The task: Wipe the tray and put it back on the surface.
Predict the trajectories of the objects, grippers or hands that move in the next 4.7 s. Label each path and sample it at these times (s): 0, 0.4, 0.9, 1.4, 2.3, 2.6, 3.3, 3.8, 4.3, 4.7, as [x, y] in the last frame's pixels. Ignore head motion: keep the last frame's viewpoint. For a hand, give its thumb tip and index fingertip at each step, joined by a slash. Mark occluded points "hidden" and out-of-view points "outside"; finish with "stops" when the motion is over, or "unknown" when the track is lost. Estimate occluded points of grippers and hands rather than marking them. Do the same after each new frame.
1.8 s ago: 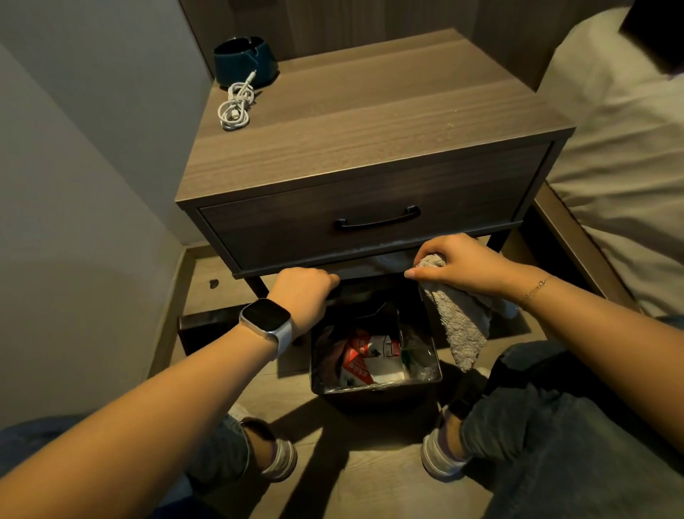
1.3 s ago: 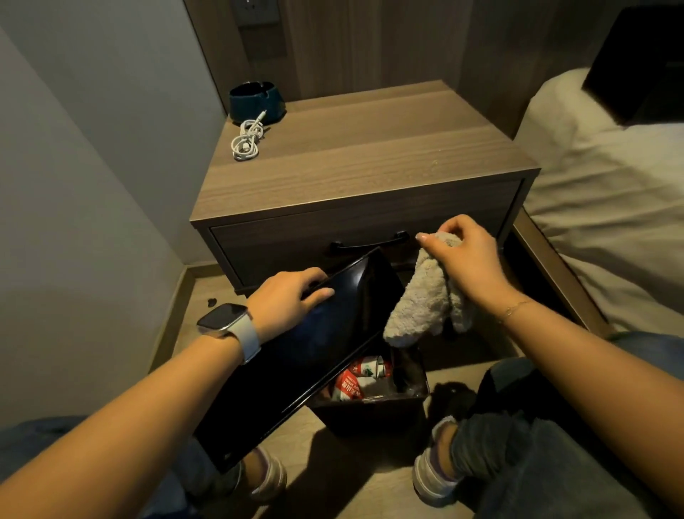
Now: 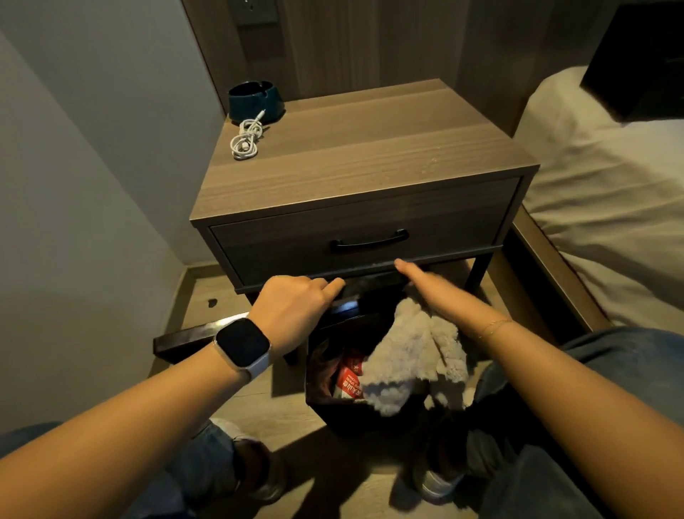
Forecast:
long black tray: [305, 316] [324, 315] [320, 341] [287, 350] [299, 361] [301, 355] [295, 352] [309, 361] [353, 322] [305, 362]
light grey cloth: [415, 353] [385, 344] [407, 362] [327, 352] [338, 330] [286, 355] [234, 383] [353, 337] [289, 367] [387, 328]
left hand: [304, 312]/[327, 286] [320, 330]/[328, 291] [221, 342]/[241, 355] [205, 333]/[226, 336] [219, 335]/[237, 355] [237, 351]/[246, 336] [212, 336]/[229, 352] [224, 358]/[238, 366] [254, 359]/[279, 364] [212, 351]/[227, 359]
right hand: [395, 256]/[397, 283] [405, 293]/[406, 301] [412, 296]/[401, 291] [335, 290]/[333, 295] [336, 300]/[329, 290] [274, 326]/[261, 318] [244, 389]/[231, 354] [356, 331]/[353, 304] [277, 390]/[265, 362] [388, 306]/[389, 287]

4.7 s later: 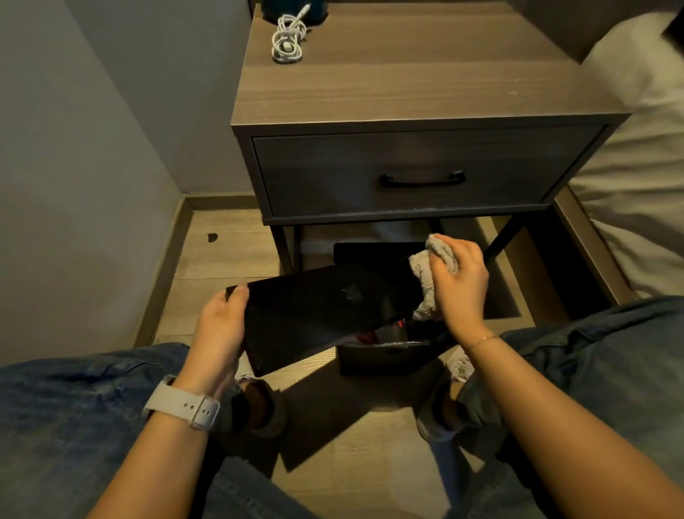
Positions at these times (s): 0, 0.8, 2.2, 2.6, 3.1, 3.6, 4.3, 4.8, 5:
long black tray: [347, 302] [334, 292] [379, 230] [419, 226] [423, 222] outside [402, 72] [416, 68] [429, 56]
light grey cloth: [430, 276] [414, 267] [438, 284] [528, 235] [543, 187] [630, 10] [538, 77] [524, 80] [529, 68]
left hand: [248, 280]/[263, 291] [220, 265]/[234, 259] [343, 229]/[326, 174] [401, 231]/[400, 218] [424, 229]/[427, 222] outside [510, 13]/[519, 3] [432, 48]/[432, 42] [437, 40]/[432, 46]
right hand: [435, 253]/[437, 234] [409, 234]/[406, 237] [423, 244]/[411, 226] [543, 187]/[552, 167] [572, 143]/[561, 131] outside [526, 74]/[548, 59] [528, 89]/[533, 50] [528, 89]/[549, 32]

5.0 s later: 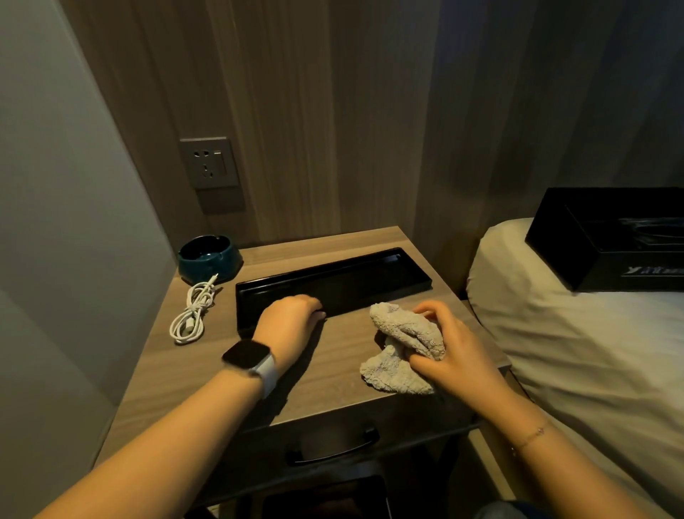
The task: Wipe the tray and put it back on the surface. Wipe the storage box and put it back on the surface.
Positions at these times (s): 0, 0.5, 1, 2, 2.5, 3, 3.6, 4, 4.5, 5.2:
long black tray: [335, 287] [280, 258] stops
light grey cloth: [402, 347] [312, 335] [260, 336] [260, 336] [260, 336] [260, 336] [260, 336] [260, 336] [215, 366] [176, 403]
black hotel storage box: [620, 240] [620, 240] [620, 240] [633, 241] [628, 243] [570, 239] [395, 321] [398, 317] [376, 326] [376, 326]
left hand: [323, 311]/[323, 309] [273, 290]/[280, 273] [231, 342]/[243, 314] [605, 232]/[558, 231] [598, 242]/[584, 243] [511, 243]/[482, 236] [319, 335]/[325, 344] [245, 321]/[239, 305] [168, 371]/[176, 349] [121, 396]/[128, 367]
right hand: [409, 358]/[410, 317] [314, 332]/[316, 303] [296, 338]/[295, 309] outside outside outside [504, 307]/[507, 313] [512, 333]/[515, 317] [356, 445]/[344, 427] [274, 380]/[282, 422]

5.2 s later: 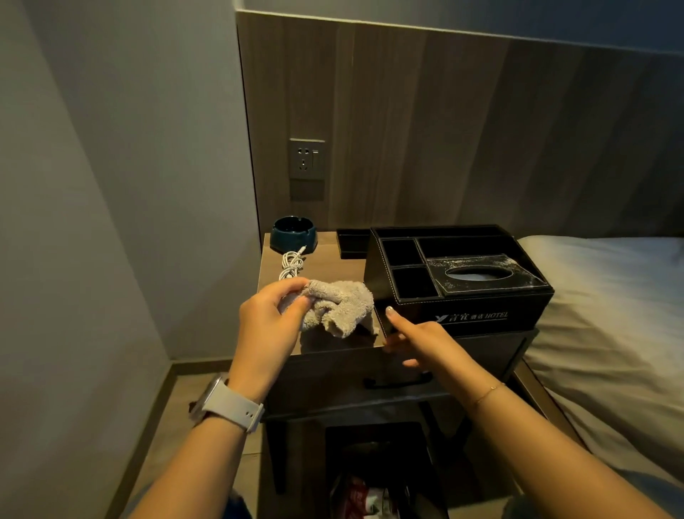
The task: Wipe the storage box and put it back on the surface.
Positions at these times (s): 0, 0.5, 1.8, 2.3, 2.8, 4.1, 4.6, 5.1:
light grey cloth: [337, 306] [372, 367] [442, 280] [423, 283] [411, 296] [407, 301] [401, 301] [418, 297]
black hotel storage box: [457, 278] [457, 278] [441, 280] [418, 288] [401, 291] stops
left hand: [308, 295]/[315, 277] [352, 374]/[370, 348] [385, 247]/[368, 221] [345, 261]/[332, 226] [326, 261]/[313, 228] [353, 267]/[353, 269] [349, 268]/[354, 269] [343, 271]/[352, 270]
right hand: [385, 308]/[383, 341] [371, 324]/[357, 332] [431, 230]/[432, 227] [405, 236]/[388, 238] [385, 245]/[372, 245] [401, 255]/[406, 256] [372, 257]/[378, 264] [379, 253]/[375, 260]

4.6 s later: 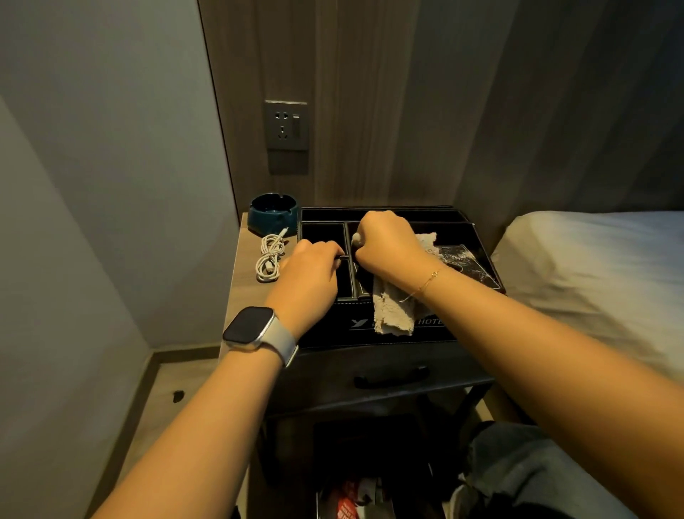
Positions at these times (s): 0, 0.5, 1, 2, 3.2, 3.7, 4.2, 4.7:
light grey cloth: [395, 291] [416, 288] [440, 317] [398, 303] [425, 295] [405, 340] [402, 342] [454, 340]
black hotel storage box: [393, 280] [393, 279] [392, 280] [395, 281] [391, 282] [396, 279] [370, 284] [360, 289]
left hand: [335, 256]/[342, 256] [327, 260]/[339, 258] [322, 262]/[339, 257] [333, 262]/[333, 262] [337, 263]/[332, 268] [338, 262]/[334, 266] [309, 274]/[310, 268] [300, 277]/[302, 282]
right hand: [362, 243]/[369, 251] [370, 238]/[366, 246] [399, 259]/[370, 253] [373, 245]/[368, 257] [369, 250]/[359, 257] [375, 288]/[352, 277] [387, 309]/[364, 285] [446, 294]/[418, 268]

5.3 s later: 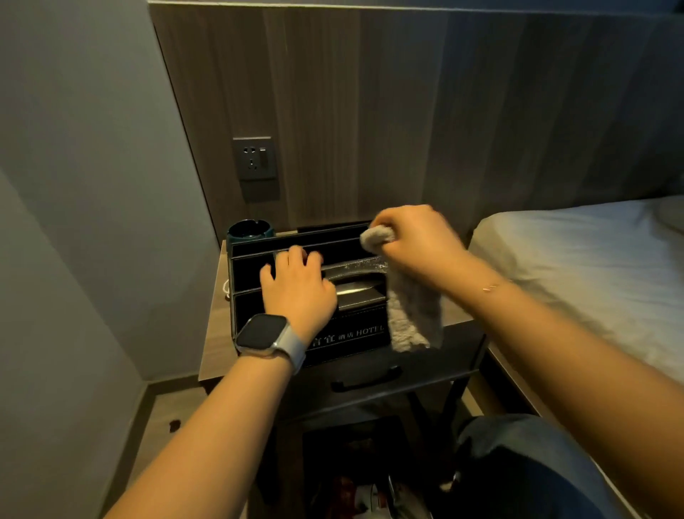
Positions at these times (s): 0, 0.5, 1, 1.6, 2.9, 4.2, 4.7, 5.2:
light grey cloth: [410, 294] [398, 296] [424, 280] [426, 250] [429, 292] [419, 289] [474, 323] [445, 302]
black hotel storage box: [326, 291] [321, 292] [318, 293] stops
left hand: [323, 273]/[317, 258] [316, 278]/[312, 268] [313, 278]/[312, 268] [353, 274]/[352, 261] [354, 276]/[346, 272] [354, 278]/[347, 272] [354, 278]/[347, 275] [352, 275]/[346, 268]
right hand: [387, 239]/[372, 237] [362, 252]/[372, 257] [390, 240]/[394, 248] [371, 257]/[371, 262] [396, 244]/[400, 253] [372, 259]/[372, 260] [428, 269]/[431, 279] [417, 244]/[412, 259]

